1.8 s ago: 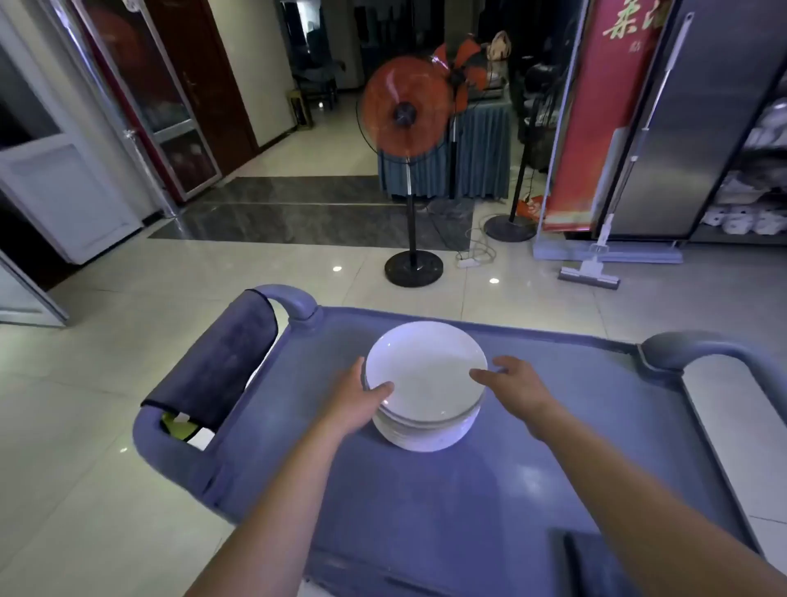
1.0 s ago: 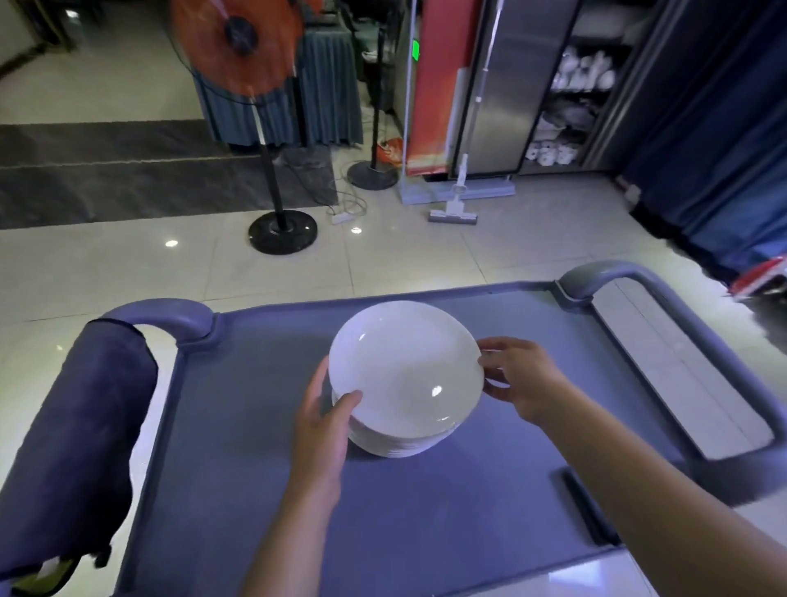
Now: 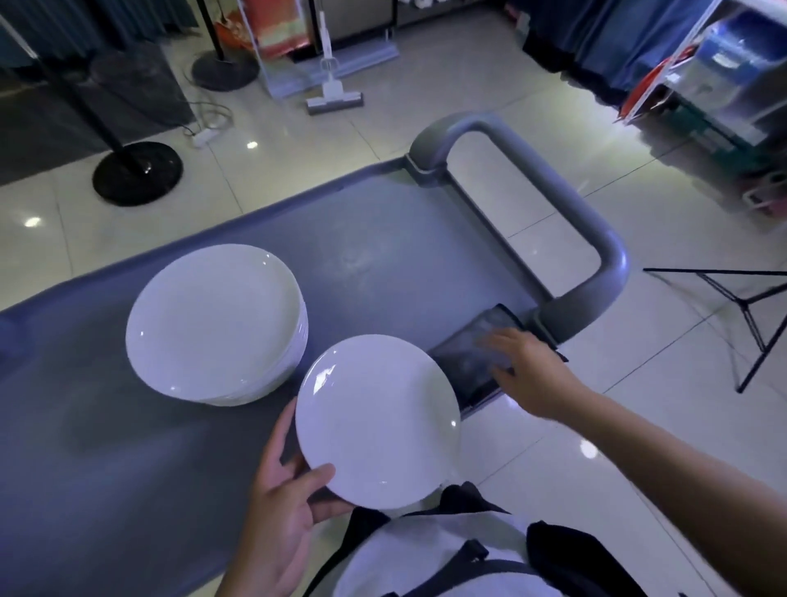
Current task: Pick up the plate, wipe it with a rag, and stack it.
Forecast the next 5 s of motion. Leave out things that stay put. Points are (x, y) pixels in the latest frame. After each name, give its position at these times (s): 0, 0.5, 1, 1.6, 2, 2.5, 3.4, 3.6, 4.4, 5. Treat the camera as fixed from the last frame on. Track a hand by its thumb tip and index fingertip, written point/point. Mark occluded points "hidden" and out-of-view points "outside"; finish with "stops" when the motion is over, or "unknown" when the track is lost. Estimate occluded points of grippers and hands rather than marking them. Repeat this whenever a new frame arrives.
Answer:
white round plate: (378, 421) (326, 325) (102, 194) outside outside outside outside outside (183, 301) (142, 207)
dark gray folded rag: (482, 354) (495, 341) (217, 9) outside outside (275, 363) outside outside outside (259, 211)
left hand: (339, 473)/(313, 395) (310, 411)/(258, 334) (126, 321)/outside outside outside outside outside outside (194, 414)/(87, 305) (189, 333)/(67, 236)
right hand: (499, 367)/(470, 345) (479, 337)/(459, 323) outside outside (48, 414)/(26, 422) (338, 306)/(344, 307) (24, 418)/outside (90, 444)/(83, 377) (81, 322)/outside (280, 299)/(235, 247)

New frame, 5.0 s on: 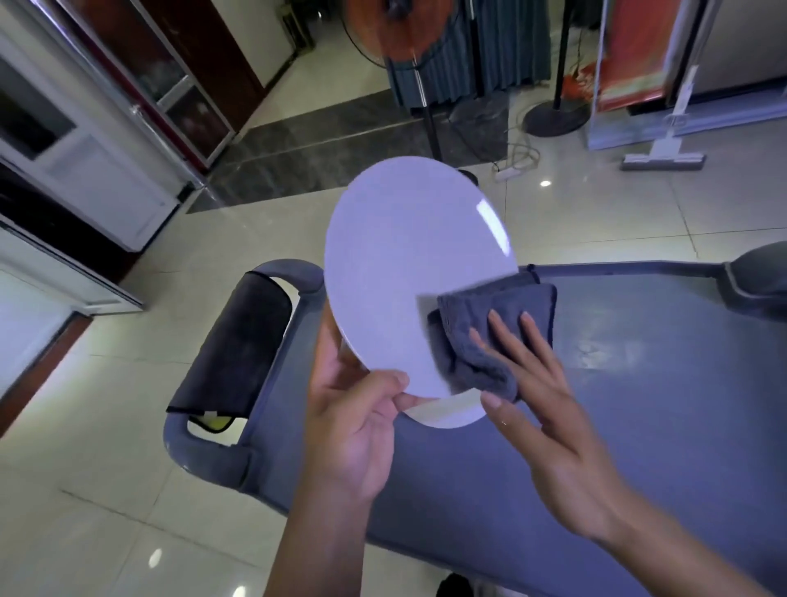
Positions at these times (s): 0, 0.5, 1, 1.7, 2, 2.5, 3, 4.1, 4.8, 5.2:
white round plate: (423, 278) (461, 302) (569, 279) (497, 352) (545, 379) (586, 398) (648, 414) (564, 424) (494, 411) (568, 473)
dark gray folded rag: (494, 335) (630, 413) (675, 197) (529, 353) (610, 362) (733, 498) (777, 397) (590, 495) (739, 505) (607, 326)
left hand: (406, 376)/(376, 284) (443, 400)/(402, 304) (534, 418)/(487, 279) (484, 406)/(439, 312) (549, 382)/(468, 286) (532, 495)/(492, 377) (621, 527)/(604, 413) (517, 518)/(515, 387) (444, 480)/(429, 399) (538, 561)/(500, 426)
right hand: (480, 390)/(468, 329) (677, 342)/(616, 354) (585, 304)/(551, 196) (566, 424)/(509, 372) (575, 416)/(592, 425) (718, 459)/(667, 401) outside/(754, 379) outside/(592, 561) (766, 439)/(734, 442) (558, 413)/(529, 326)

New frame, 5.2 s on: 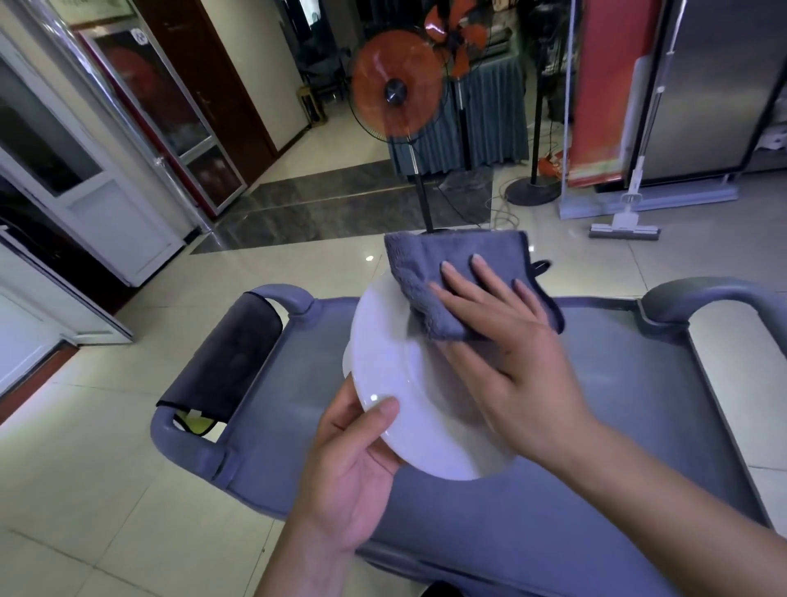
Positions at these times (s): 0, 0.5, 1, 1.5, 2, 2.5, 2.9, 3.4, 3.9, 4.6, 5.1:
white round plate: (443, 367) (412, 370) (396, 382) (338, 378) (303, 331) (295, 329) (284, 345) (240, 361) (326, 383) (298, 352) (307, 341)
dark gray folded rag: (470, 281) (436, 374) (550, 362) (364, 300) (400, 347) (414, 466) (361, 356) (336, 348) (438, 434) (507, 354) (389, 346)
left hand: (412, 402)/(410, 350) (378, 400)/(376, 355) (338, 407)/(347, 374) (281, 378)/(294, 355) (289, 346)/(296, 323) (292, 348)/(297, 323) (281, 359)/(291, 333) (244, 345)/(232, 320) (195, 346)/(198, 318) (260, 422)/(278, 349) (283, 404)/(285, 343)
right hand: (443, 336)/(426, 282) (449, 441)/(407, 401) (560, 356)/(542, 353) (363, 342)/(341, 323) (343, 367)/(338, 366) (365, 413)/(360, 409) (272, 401)/(284, 354) (294, 400)/(241, 378) (359, 427)/(368, 400) (457, 332)/(451, 320) (333, 384)/(323, 348)

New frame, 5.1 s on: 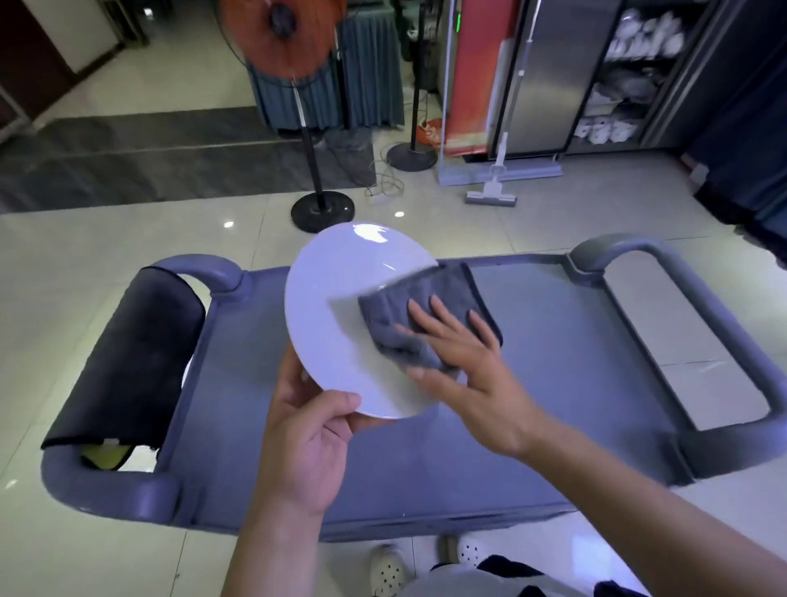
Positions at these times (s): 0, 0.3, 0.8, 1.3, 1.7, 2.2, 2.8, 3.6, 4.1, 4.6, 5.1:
white round plate: (375, 320) (317, 309) (346, 295) (339, 306) (395, 289) (468, 326) (511, 343) (547, 420) (556, 345) (561, 340) (561, 340)
dark gray folded rag: (428, 315) (457, 414) (479, 233) (326, 327) (436, 361) (627, 422) (585, 475) stops
left hand: (358, 401)/(344, 325) (307, 394)/(279, 326) (340, 401)/(307, 317) (343, 387)/(310, 310) (392, 343)/(374, 290) (443, 347)/(443, 318) (483, 369)/(488, 338) (527, 431)/(505, 389) (532, 359)/(532, 342) (488, 408)/(494, 374) (363, 341)/(345, 316)
right hand: (411, 366)/(392, 325) (470, 348)/(459, 374) (495, 203)/(474, 204) (337, 376)/(297, 367) (472, 389)/(437, 385) (623, 443)/(611, 427) (647, 415)/(634, 405) (631, 391)/(613, 408) (609, 310)/(600, 320) (545, 394)/(538, 358) (454, 314)/(460, 326)

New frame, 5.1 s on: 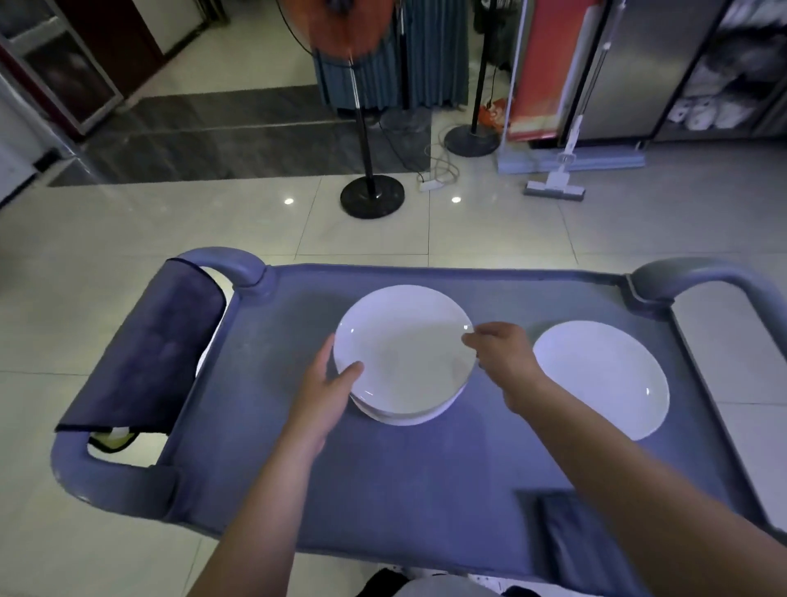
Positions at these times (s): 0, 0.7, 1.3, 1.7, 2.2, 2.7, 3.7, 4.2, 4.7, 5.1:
white round plate: (405, 348) (393, 318) (424, 310) (479, 378) (521, 399) (531, 380) (496, 358) (497, 335) (485, 336) (486, 361)
dark gray folded rag: (590, 542) (590, 542) (590, 542) (590, 542) (612, 543) (620, 516) (455, 373) (469, 390) (487, 398) (613, 414)
left hand: (362, 364)/(348, 333) (339, 351)/(337, 308) (367, 369)/(382, 327) (447, 433)/(460, 384) (496, 453)/(504, 400) (494, 437)/(500, 390) (480, 433)/(475, 349) (448, 379)/(459, 344) (457, 387)/(450, 321) (445, 415)/(438, 339)
right hand: (468, 344)/(475, 356) (480, 337)/(461, 314) (518, 293)/(513, 269) (593, 547)/(578, 487) outside/(573, 562) (632, 542)/(621, 525) (471, 357)/(457, 353) (468, 430)/(462, 395) (491, 434)/(474, 396) (639, 391)/(622, 385)

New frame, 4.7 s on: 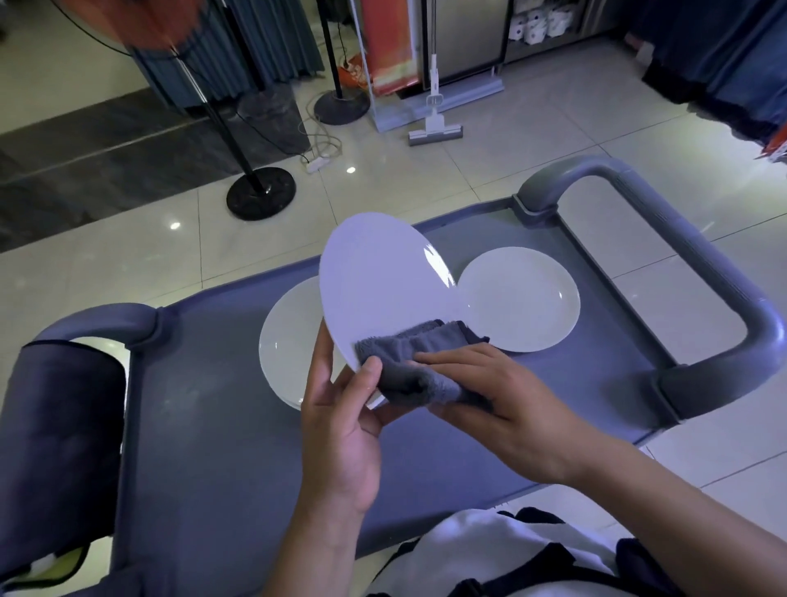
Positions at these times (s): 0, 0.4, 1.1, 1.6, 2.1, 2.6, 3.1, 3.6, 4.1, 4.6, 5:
white round plate: (393, 305) (403, 329) (387, 357) (409, 369) (488, 400) (438, 384) (424, 362) (425, 364) (361, 352) (474, 324) (488, 340)
dark gray folded rag: (421, 362) (538, 328) (431, 383) (572, 399) (478, 350) (520, 345) (581, 434) (462, 290) (385, 373) (565, 344) (594, 425)
left hand: (385, 366)/(356, 303) (384, 397)/(352, 324) (367, 438)/(339, 373) (406, 461)/(363, 390) (485, 491)/(439, 411) (442, 482)/(391, 403) (416, 459)/(389, 386) (409, 451)/(378, 381) (344, 398)/(316, 343) (442, 354)/(403, 285) (412, 375)/(421, 332)
right hand: (431, 397)/(406, 367) (546, 301)/(531, 302) (439, 436)/(399, 407) (559, 346)/(532, 343) (446, 431)/(407, 341) (486, 385)/(449, 338) (566, 365)/(518, 384) (426, 330)/(394, 278) (428, 413)/(368, 367) (536, 371)/(529, 321) (587, 363)/(562, 334)

